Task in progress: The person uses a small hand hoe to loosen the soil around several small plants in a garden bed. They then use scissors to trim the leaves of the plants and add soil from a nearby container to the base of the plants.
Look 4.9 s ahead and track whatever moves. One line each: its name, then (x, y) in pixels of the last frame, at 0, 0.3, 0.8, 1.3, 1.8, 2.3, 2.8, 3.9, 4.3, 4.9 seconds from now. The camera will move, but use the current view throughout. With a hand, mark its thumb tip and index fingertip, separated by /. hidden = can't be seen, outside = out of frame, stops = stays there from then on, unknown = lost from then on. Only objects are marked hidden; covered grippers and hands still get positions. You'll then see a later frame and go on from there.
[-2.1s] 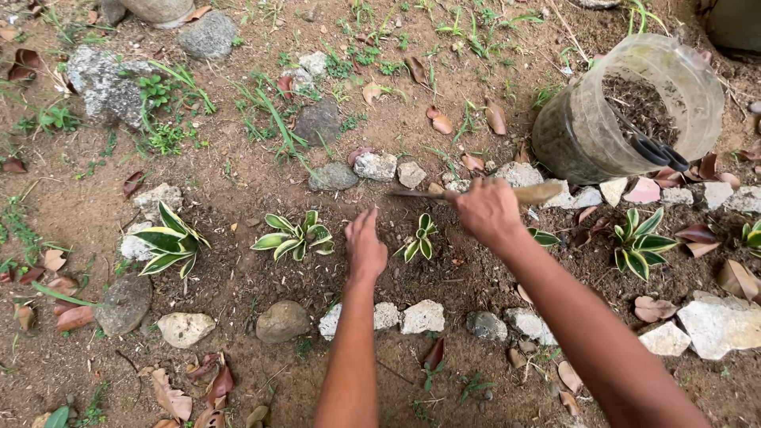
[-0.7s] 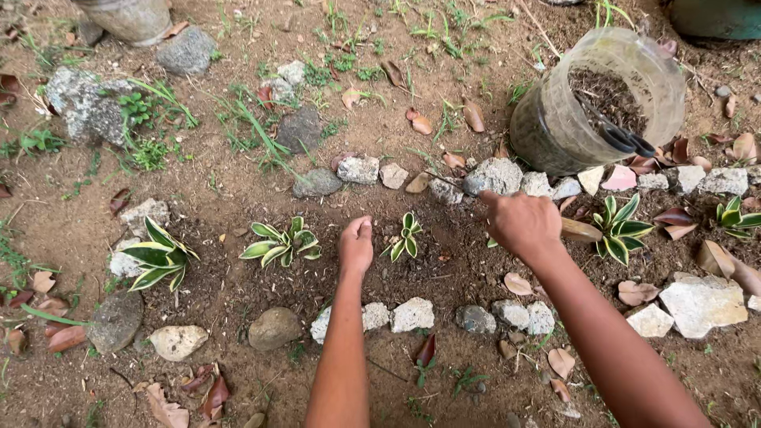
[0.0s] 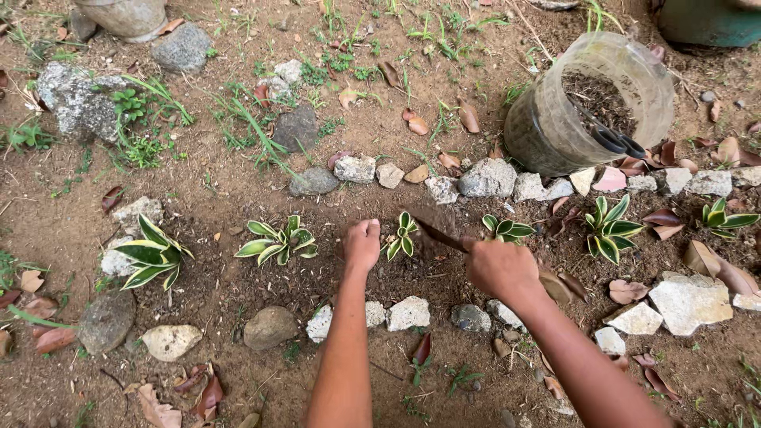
machete-like garden knife with wooden handle: (473, 251) (474, 234) (456, 228) (483, 263) (488, 271) (486, 294) (490, 305) (434, 303) (423, 299) (460, 267)
left hand: (376, 219)/(376, 223) (371, 214)/(368, 213) (381, 206)/(377, 202) (369, 215)/(372, 220) (363, 228)/(364, 232) (362, 234)/(369, 243) (382, 241)/(376, 252) (338, 243)/(339, 240) (324, 248)/(326, 247) (357, 237)/(357, 234)
right hand: (475, 245)/(479, 253) (472, 231)/(477, 234) (459, 230)/(441, 218) (484, 265)/(483, 250) (489, 274)/(488, 269) (478, 296)/(478, 299) (481, 308)/(482, 315) (430, 305)/(425, 292) (412, 306)/(411, 291) (455, 272)/(456, 266)

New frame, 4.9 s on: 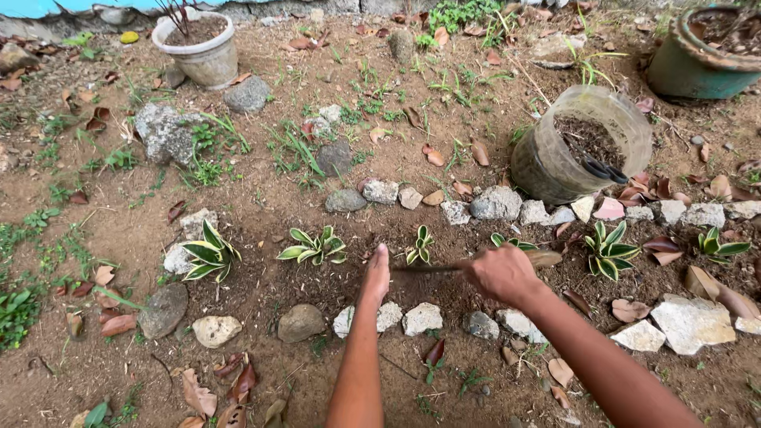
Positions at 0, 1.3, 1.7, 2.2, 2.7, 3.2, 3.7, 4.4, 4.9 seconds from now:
machete-like garden knife with wooden handle: (470, 266) (508, 255) (514, 253) (515, 238) (488, 228) (503, 232) (512, 267) (494, 291) (475, 289)
left hand: (382, 244)/(381, 246) (385, 251)/(386, 253) (385, 238)/(378, 238) (389, 233)/(380, 232) (389, 217)/(385, 215) (381, 210)/(389, 213) (388, 235)/(382, 240) (381, 246)/(375, 255) (363, 249)/(363, 259)
right hand: (465, 268)/(466, 267) (515, 252)/(502, 254) (513, 251)/(511, 251) (513, 238)/(517, 239) (483, 231)/(488, 226) (508, 233)/(499, 227) (515, 270)/(510, 269) (505, 286)/(488, 287) (482, 289)/(464, 289)

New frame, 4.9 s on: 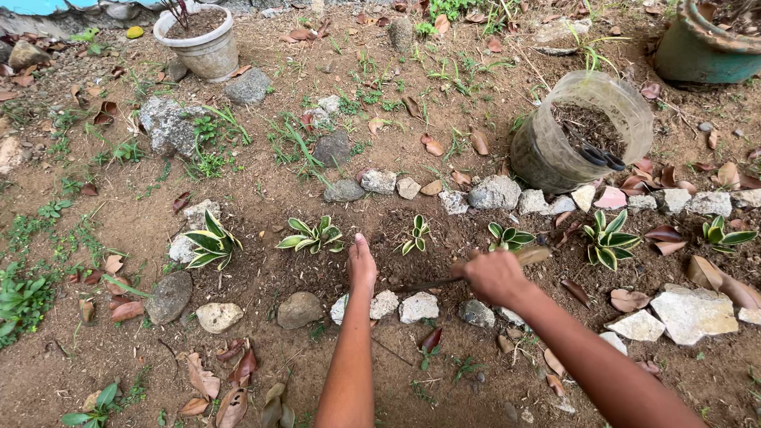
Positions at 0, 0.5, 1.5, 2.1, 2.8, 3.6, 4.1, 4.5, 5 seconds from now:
machete-like garden knife with wooden handle: (466, 273) (443, 272) (494, 235) (493, 240) (506, 241) (490, 266) (478, 261) (458, 263) (484, 244)
left hand: (357, 235)/(359, 245) (359, 233)/(362, 242) (386, 217)/(378, 228) (393, 210)/(388, 216) (387, 207)/(387, 215) (397, 234)/(393, 243) (386, 239)/(377, 246) (377, 241)/(378, 252) (384, 243)/(388, 253)
right hand: (473, 272)/(456, 273) (451, 276)/(447, 271) (510, 233)/(487, 230) (484, 241)/(491, 237) (505, 245)/(510, 244) (487, 268)/(494, 272) (487, 264)/(470, 264) (467, 267)/(457, 267) (489, 247)/(473, 246)

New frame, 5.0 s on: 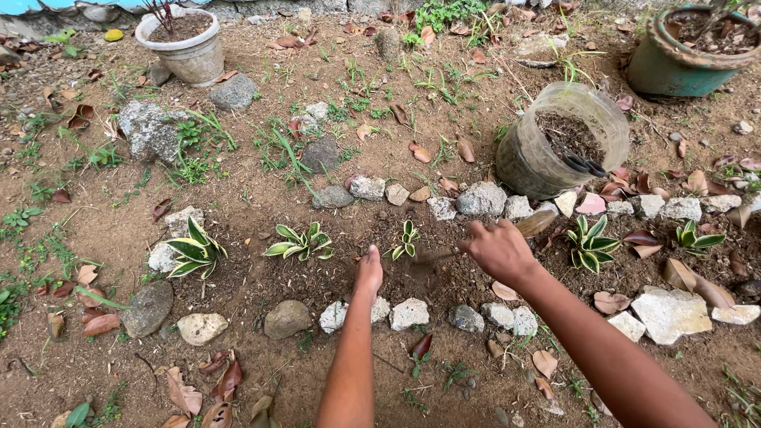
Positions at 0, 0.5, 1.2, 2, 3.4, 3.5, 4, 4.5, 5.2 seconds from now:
machete-like garden knife with wooden handle: (473, 247) (462, 254) (449, 283) (481, 235) (462, 227) (473, 225) (488, 247) (488, 259) (468, 273)
left hand: (373, 247)/(376, 258) (352, 234)/(359, 244) (353, 234)/(350, 240) (369, 222)/(365, 227) (382, 207)/(386, 213) (377, 203)/(388, 207) (383, 218)/(384, 224) (378, 223)/(388, 238) (366, 244)/(365, 258)
right hand: (477, 250)/(462, 250) (464, 256)/(457, 260) (460, 282)/(450, 276) (490, 233)/(470, 234) (461, 232)/(465, 229) (472, 233)/(481, 230) (487, 250)/(493, 252) (482, 266)/(484, 262) (473, 263)/(460, 269)

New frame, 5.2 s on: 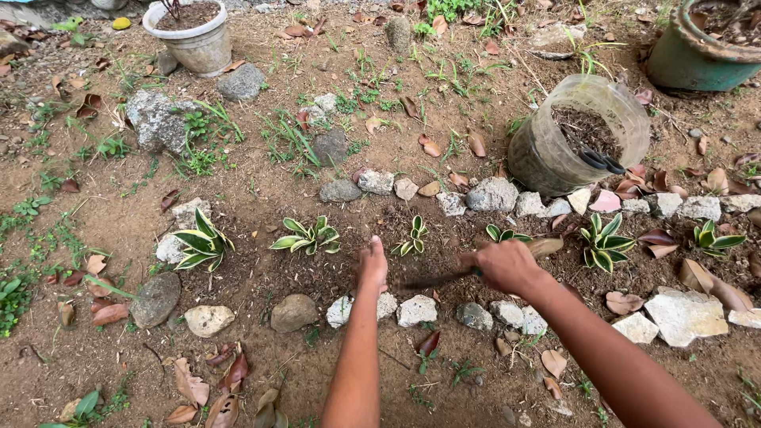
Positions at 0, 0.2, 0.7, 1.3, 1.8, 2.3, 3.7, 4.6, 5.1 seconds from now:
machete-like garden knife with wooden handle: (476, 269) (485, 235) (506, 228) (527, 264) (582, 210) (574, 228) (587, 284) (561, 272) (574, 266)
left hand: (372, 236)/(370, 251) (380, 221)/(389, 238) (379, 231)/(377, 241) (449, 225)/(440, 223) (479, 256)/(471, 230) (494, 215)/(482, 210) (507, 288)/(488, 270) (488, 277)/(483, 269) (502, 278)/(498, 273)
right hand: (481, 259)/(467, 264) (493, 231)/(474, 234) (512, 228)/(497, 224) (542, 269)/(532, 264) (596, 212)/(579, 206) (583, 228)/(574, 228) (608, 293)/(597, 283) (579, 286)/(554, 268) (596, 280)/(579, 270)

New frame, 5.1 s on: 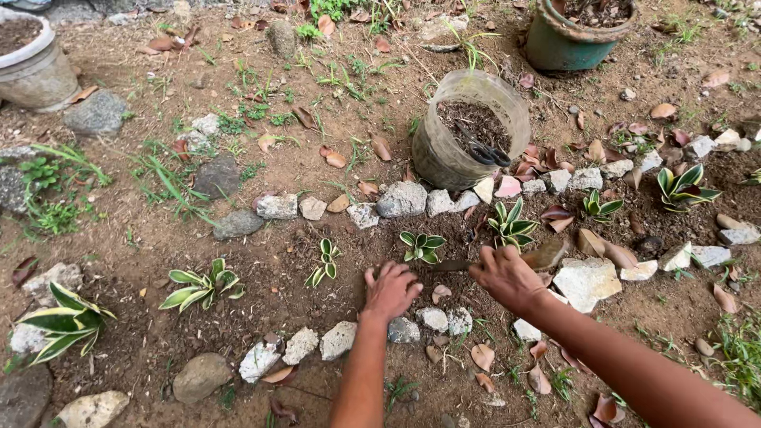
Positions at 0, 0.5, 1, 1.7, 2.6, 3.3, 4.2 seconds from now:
machete-like garden knife with wooden handle: (479, 265) (518, 264) (558, 232) (551, 219) (535, 243) (526, 269) (497, 279)
left hand: (418, 287)/(415, 281) (435, 283)/(425, 288) (482, 249)/(469, 231) (467, 235)/(470, 229) (478, 299)/(480, 293) (459, 297)/(462, 309) (448, 304)/(436, 286)
right hand: (499, 276)/(484, 268) (537, 264)/(511, 248) (562, 244)/(571, 235) (549, 224)/(554, 220) (532, 246)/(534, 244) (534, 277)/(526, 267) (504, 286)/(481, 273)

